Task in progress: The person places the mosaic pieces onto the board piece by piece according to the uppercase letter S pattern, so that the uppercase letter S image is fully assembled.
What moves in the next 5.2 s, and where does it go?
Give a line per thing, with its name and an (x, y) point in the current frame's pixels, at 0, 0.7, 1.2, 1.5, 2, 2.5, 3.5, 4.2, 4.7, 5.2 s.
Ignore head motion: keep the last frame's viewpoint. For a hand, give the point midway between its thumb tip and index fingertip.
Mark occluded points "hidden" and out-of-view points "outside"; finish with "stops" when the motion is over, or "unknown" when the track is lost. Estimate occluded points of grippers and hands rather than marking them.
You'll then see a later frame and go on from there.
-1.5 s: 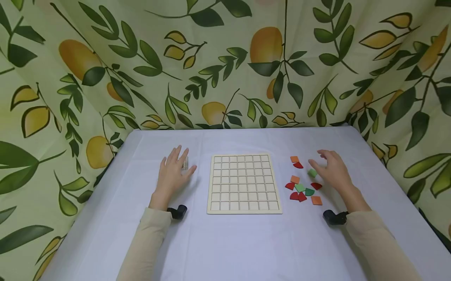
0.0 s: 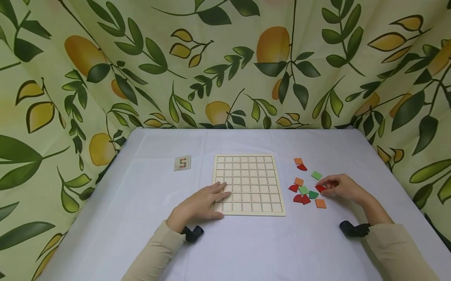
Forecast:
red quarter-circle tile: (320, 188) (315, 185) (304, 178) (296, 175) (283, 172) (274, 169) (259, 165) (251, 164) stops
right hand: (324, 191) (319, 188) (307, 180) (298, 178) (286, 174) (278, 171) (260, 167) (253, 167) stops

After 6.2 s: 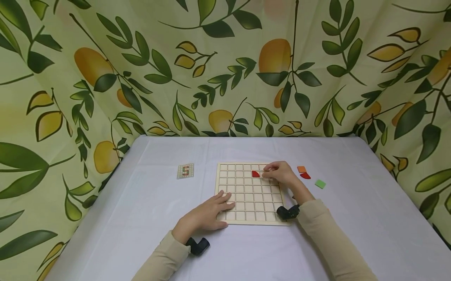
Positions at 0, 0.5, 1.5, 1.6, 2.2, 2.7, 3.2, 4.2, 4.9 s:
orange square tile: (302, 169) hidden hidden hidden (301, 169) (300, 168) (300, 168) (294, 166) (284, 166)
right hand: (266, 174) (278, 171) (301, 167) (302, 167) (305, 168) (306, 167) (306, 168) (299, 166) (290, 166)

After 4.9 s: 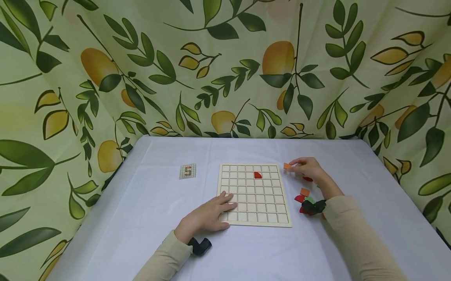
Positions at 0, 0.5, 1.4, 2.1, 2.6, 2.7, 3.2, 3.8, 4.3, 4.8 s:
orange square tile: (287, 167) (280, 168) (266, 171) (257, 174) (252, 174) stops
right hand: (292, 167) (285, 169) (270, 173) (261, 174) (255, 175) (255, 175) (253, 176) (252, 176) (254, 174) (257, 178)

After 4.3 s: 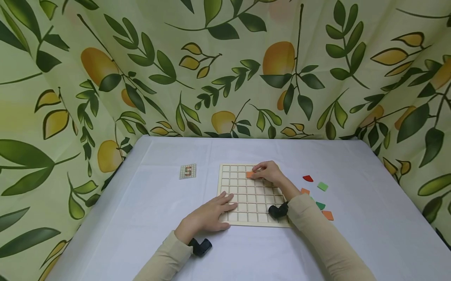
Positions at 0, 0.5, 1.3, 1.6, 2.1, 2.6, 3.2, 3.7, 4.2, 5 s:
right hand: (254, 175) (257, 178) (271, 179) (276, 183) (286, 186) (296, 194) (304, 200) stops

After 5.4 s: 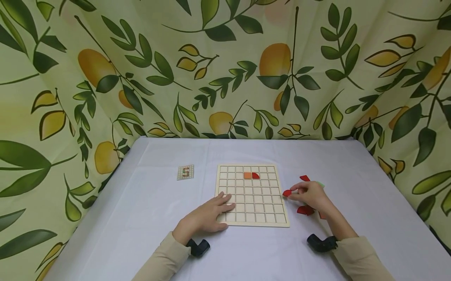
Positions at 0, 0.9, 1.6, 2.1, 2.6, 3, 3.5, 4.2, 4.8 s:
red quarter-circle tile: (287, 194) (273, 190) (264, 185) (255, 179) (250, 176) (246, 176) (241, 174) stops
right hand: (293, 196) (278, 192) (269, 187) (260, 181) (254, 177) (249, 177) (245, 175) stops

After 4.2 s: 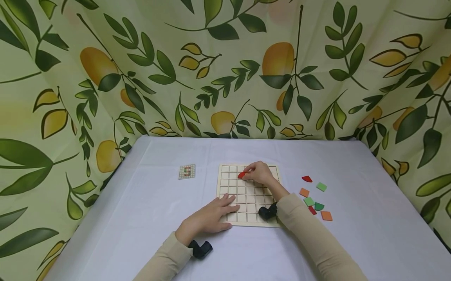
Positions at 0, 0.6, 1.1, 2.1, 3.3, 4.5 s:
right hand: (246, 176) (247, 177) (253, 182) (274, 187) (311, 182) (329, 189)

